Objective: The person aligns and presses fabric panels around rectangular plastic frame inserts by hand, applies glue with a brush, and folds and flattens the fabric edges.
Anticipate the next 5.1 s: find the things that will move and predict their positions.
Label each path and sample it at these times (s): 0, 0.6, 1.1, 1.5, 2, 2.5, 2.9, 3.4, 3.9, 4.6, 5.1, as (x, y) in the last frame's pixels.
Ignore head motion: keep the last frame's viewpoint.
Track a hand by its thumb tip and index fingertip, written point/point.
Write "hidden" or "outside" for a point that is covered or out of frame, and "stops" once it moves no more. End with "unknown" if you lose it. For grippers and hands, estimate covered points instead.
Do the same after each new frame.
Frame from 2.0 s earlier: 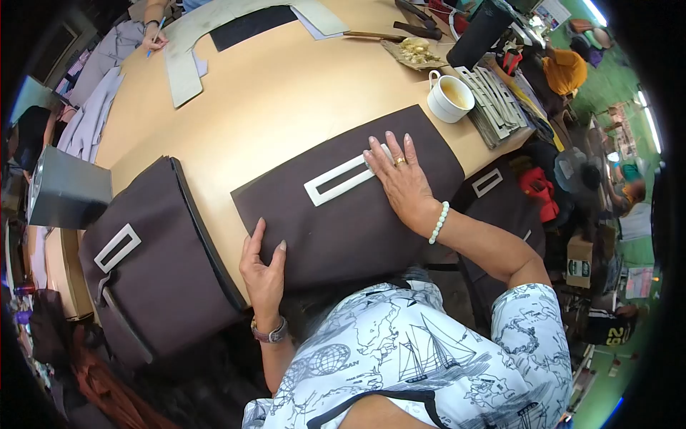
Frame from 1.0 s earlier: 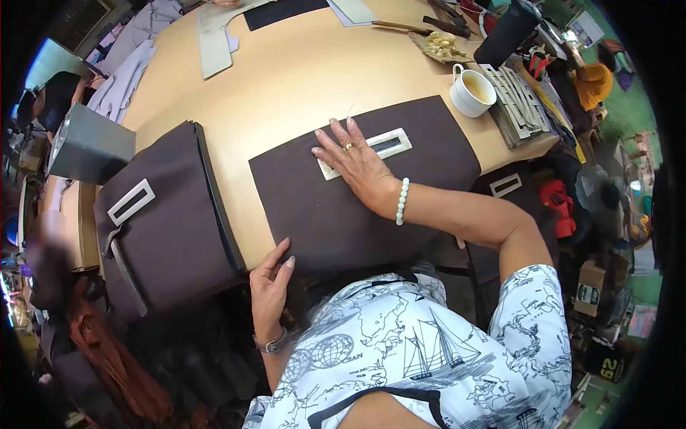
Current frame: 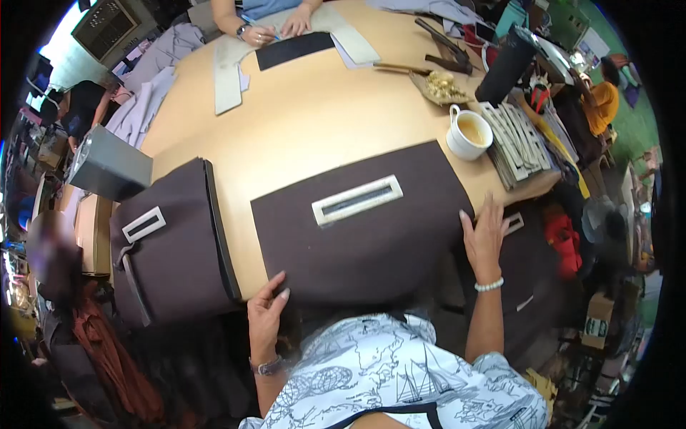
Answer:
dark brown fabric panel with white rectangular frame: (362, 234) (339, 189) (268, 23) (304, 116) (328, 175) (321, 158) (317, 156) (309, 142) (317, 150) (318, 152) (330, 211)
left hand: (288, 293)/(284, 275) (219, 168)/(219, 150) (131, 58)/(129, 37) (211, 199)/(207, 179) (253, 218)/(246, 199) (228, 145)/(226, 134) (225, 139)/(222, 130) (294, 198)/(282, 171) (275, 254)/(256, 234) (263, 235)/(251, 231) (255, 276)/(246, 258)
right hand: (468, 213)/(490, 193) (382, 78)/(380, 70) outside (434, 107)/(442, 71) (424, 150)/(438, 113) (370, 78)/(377, 48) (361, 71)/(365, 42) (308, 173)/(312, 134) (399, 189)/(418, 156) (421, 154)/(448, 127) (429, 173)/(453, 143)

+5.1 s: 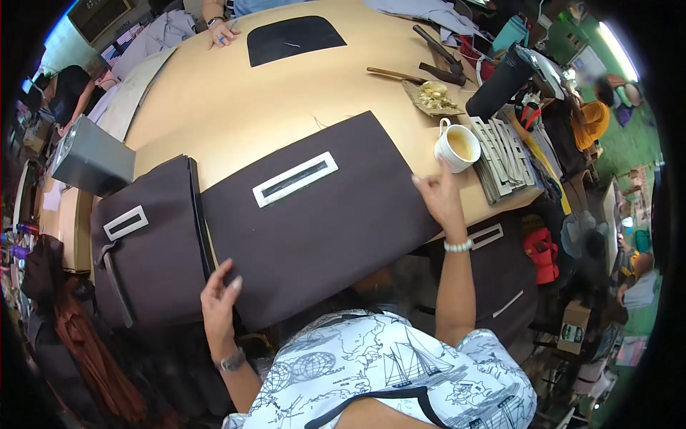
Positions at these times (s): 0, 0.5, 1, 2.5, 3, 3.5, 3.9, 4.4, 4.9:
dark brown fabric panel with white rectangular frame: (316, 220) (323, 223) (468, 310) (502, 296) stops
dark brown fabric panel with white rectangular frame: (152, 247) (152, 247) (152, 247) (152, 247) (152, 247) (152, 254) (150, 257) (162, 254) (207, 239)
dark metal hammer: (114, 281) (114, 281) (114, 281) (114, 281) (114, 281) (114, 281) (114, 281) (114, 281) (105, 260)
left hand: (240, 282)/(230, 263) (223, 230)/(213, 206) (380, 332)/(400, 319) (430, 294)/(430, 269) (193, 234)/(183, 224) (180, 237)/(177, 236) (172, 241)/(173, 239) (111, 273)/(95, 267) (112, 269)/(100, 255)
right hand: (416, 185)/(441, 156) (401, 145)/(422, 118) (535, 312)/(555, 310) (526, 237)/(544, 240) (318, 216)/(326, 176) (223, 233)/(208, 201) (184, 241)/(166, 206) (170, 220)/(184, 173) (276, 179)/(298, 137)

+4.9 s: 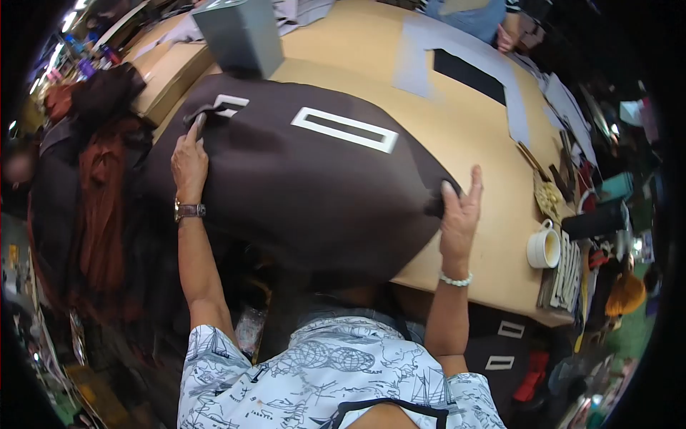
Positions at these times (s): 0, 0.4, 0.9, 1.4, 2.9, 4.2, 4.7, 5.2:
dark brown fabric panel with white rectangular frame: (322, 182) (415, 236) (430, 256) (426, 252) (426, 252) (426, 252) (427, 247) (431, 163)
dark metal hammer: (196, 127) (203, 148) stops
left hand: (197, 140)/(194, 119) (340, 157)/(325, 129) (393, 229)/(383, 197) (378, 211)/(363, 185) (370, 213)/(376, 196) (356, 254)/(365, 229) (362, 232)/(367, 201) (386, 29)/(385, 15)
right hand: (447, 184)/(476, 165) (511, 244)/(536, 226) (523, 266)/(546, 258) (540, 245)/(548, 253) (481, 264)/(489, 235) (430, 261)/(418, 229) (507, 289)/(524, 277) (543, 104)/(546, 101)

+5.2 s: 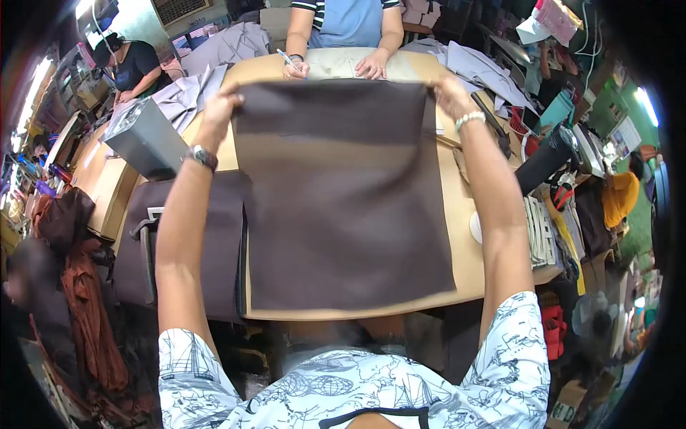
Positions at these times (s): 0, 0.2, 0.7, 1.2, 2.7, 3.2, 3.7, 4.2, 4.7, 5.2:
dark brown fabric panel with white rectangular frame: (343, 193) (343, 105) (353, 148) (358, 246) (357, 253) (348, 250) (346, 240) (348, 241) (347, 241) (354, 216)
left hand: (242, 99)/(240, 84) (212, 35)/(211, 16) (249, 219)/(247, 184) (283, 285)/(278, 258) (289, 296)/(285, 280) (260, 225)/(261, 218) (260, 206)/(258, 200) (260, 203)/(259, 197) (284, 192)/(277, 181) (302, 159)/(296, 148)
right hand: (427, 82)/(430, 76) (462, 16)/(469, 10) (476, 176)/(490, 148) (458, 253)/(479, 227) (457, 259)/(476, 237) (416, 179)/(428, 156) (410, 167)/(429, 147) (417, 164)/(436, 146) (415, 160)/(426, 140) (428, 147)/(447, 130)

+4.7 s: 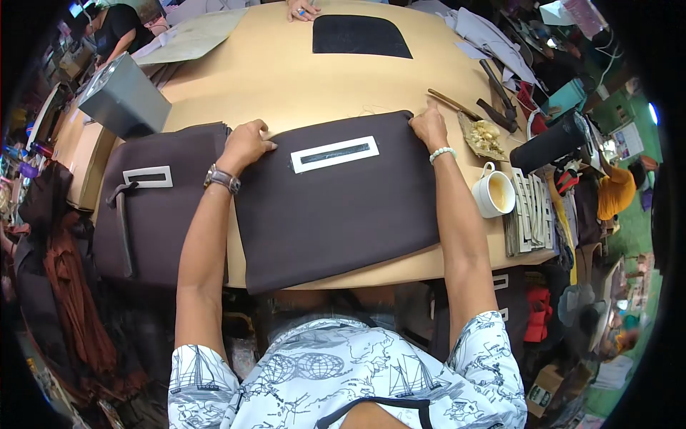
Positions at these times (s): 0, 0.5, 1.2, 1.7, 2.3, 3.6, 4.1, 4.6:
dark brown fabric panel with white rectangular frame: (338, 201) (347, 174) (359, 183) (359, 186) (368, 221) (475, 366) (474, 364) (468, 363)
left hand: (270, 146)/(264, 133) (292, 110)/(286, 98) (297, 273)/(287, 241) (256, 253)/(259, 237) (285, 320)/(295, 310) (447, 361)/(455, 353) stops
right hand: (417, 119)/(431, 100) (433, 107)/(456, 92) (384, 256)/(411, 228) (447, 223)/(481, 208) (441, 230)/(481, 229) (507, 381)/(517, 389) (495, 384)/(502, 397) (481, 393)/(492, 402)

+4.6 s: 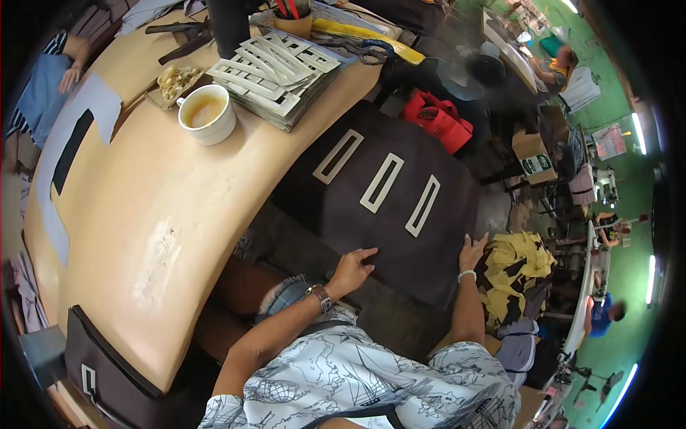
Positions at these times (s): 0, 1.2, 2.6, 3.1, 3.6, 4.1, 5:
dark brown fabric panel with white rectangular frame: (413, 236) (401, 255) stops
dark brown fabric panel with white rectangular frame: (120, 381) (120, 381) (114, 386) (170, 283) (165, 287) (179, 283) (168, 294)
white cup of coffee: (208, 115) (208, 115) (208, 115) (208, 115) (208, 115) (194, 120) (165, 141)
left hand: (373, 267)/(376, 247) (113, 369)/(106, 374) (108, 423)/(103, 426) (89, 361)/(76, 361) (117, 337)/(112, 338) (149, 354)/(137, 344) (151, 360)/(139, 349)
right hand: (468, 235)/(490, 232) (103, 346)/(82, 331) (80, 356)/(64, 315) (186, 200)/(174, 151) (178, 185)/(168, 142) (186, 145)/(198, 106) (196, 197)/(171, 194)

